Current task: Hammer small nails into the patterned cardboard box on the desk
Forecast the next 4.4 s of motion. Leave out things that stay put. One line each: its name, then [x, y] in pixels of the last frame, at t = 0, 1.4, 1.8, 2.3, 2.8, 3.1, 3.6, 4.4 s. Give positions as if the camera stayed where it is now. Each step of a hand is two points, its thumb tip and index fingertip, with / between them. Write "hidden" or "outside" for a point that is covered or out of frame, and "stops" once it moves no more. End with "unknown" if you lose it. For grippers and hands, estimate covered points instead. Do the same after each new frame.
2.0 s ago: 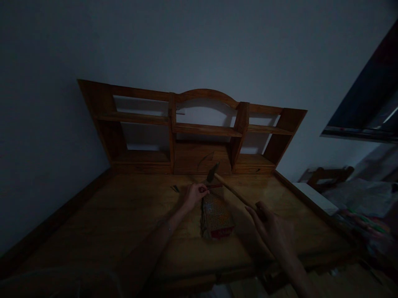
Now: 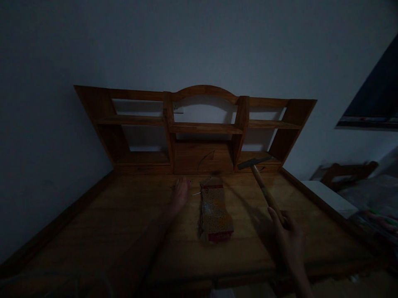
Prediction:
wooden-handled hammer: [264, 190] [255, 193] [241, 196] [234, 203] [236, 199] [236, 199] [242, 195] [238, 194]
small metal nail: [196, 195] [208, 192] stops
left hand: [188, 185]/[191, 183] [208, 192]/[207, 192] [208, 192]/[208, 192] [208, 194]/[207, 194] [209, 194]/[207, 194] [209, 194]/[208, 194] stops
right hand: [272, 212]/[273, 216] [266, 214]/[269, 216] [259, 215]/[266, 213] [252, 222]/[259, 223] [253, 219]/[259, 219] [254, 220]/[259, 220] [257, 216]/[263, 218] [252, 212]/[258, 215]

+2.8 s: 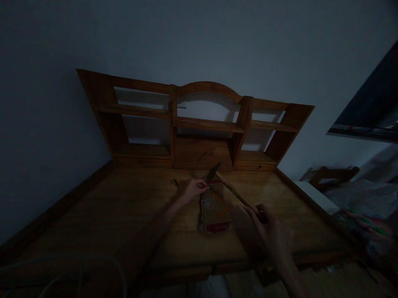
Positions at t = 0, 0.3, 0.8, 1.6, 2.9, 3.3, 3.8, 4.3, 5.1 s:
wooden-handled hammer: [236, 194] [236, 194] [242, 190] [238, 189] [252, 195] [254, 195] [251, 197] [251, 197] [246, 192]
right hand: [251, 212]/[256, 213] [252, 213]/[256, 213] [255, 209]/[259, 212] [251, 206]/[255, 209] [264, 217]/[267, 219] [265, 216]/[267, 219] [262, 217]/[265, 220] [261, 216]/[265, 219] [260, 212]/[266, 213]

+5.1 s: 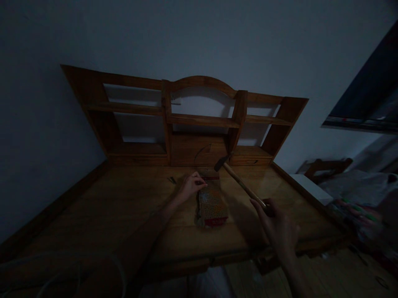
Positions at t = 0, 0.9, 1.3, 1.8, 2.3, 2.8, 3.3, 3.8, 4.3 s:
wooden-handled hammer: [243, 185] [231, 195] [233, 190] [237, 186] [241, 189] [242, 190] stops
left hand: [207, 185]/[206, 185] [207, 185]/[205, 186] [207, 185]/[205, 185] [207, 186]/[205, 185] [204, 180]/[207, 176] [201, 182]/[208, 179] [192, 173]/[193, 168] [173, 173]/[166, 171] [192, 186]/[191, 184]
right hand: [256, 204]/[262, 205] [247, 212]/[254, 210] [249, 208]/[256, 207] [249, 207]/[257, 207] [255, 209]/[261, 210] [256, 210]/[261, 210] [255, 210]/[259, 211] stops

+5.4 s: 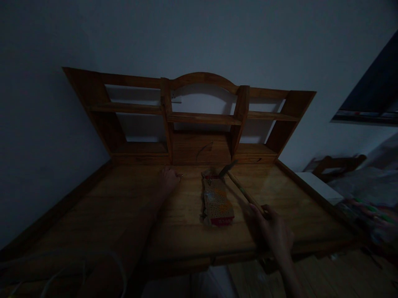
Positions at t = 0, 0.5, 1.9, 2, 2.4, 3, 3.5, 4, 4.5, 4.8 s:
wooden-handled hammer: [244, 192] [243, 191] [244, 193] [243, 193] [238, 196] [239, 193] [239, 193] [239, 191] [238, 182] [234, 189]
small metal nail: hidden [182, 177] [210, 185] stops
right hand: [255, 209]/[259, 211] [256, 209]/[259, 212] [260, 213]/[267, 214] [261, 214]/[267, 213] [257, 215]/[263, 212] [257, 213]/[265, 211] [256, 214]/[264, 211] [255, 212]/[262, 210] [252, 199]/[258, 201] [248, 202]/[256, 205]

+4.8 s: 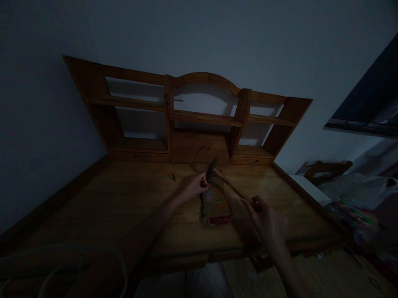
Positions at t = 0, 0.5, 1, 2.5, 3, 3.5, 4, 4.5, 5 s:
wooden-handled hammer: [234, 188] [232, 185] [241, 181] [247, 194] stops
left hand: [209, 187]/[205, 184] [208, 186]/[205, 185] [206, 182]/[209, 177] [175, 176]/[171, 172] [173, 175]/[172, 176] unknown
right hand: [247, 201]/[253, 204] [243, 196]/[249, 199] [252, 196]/[256, 201] [261, 212]/[265, 217] stops

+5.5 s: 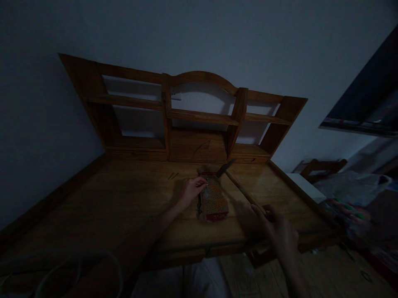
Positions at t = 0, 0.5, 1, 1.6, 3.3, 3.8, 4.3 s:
wooden-handled hammer: [242, 191] [241, 191] [237, 193] [242, 188] [254, 189] stops

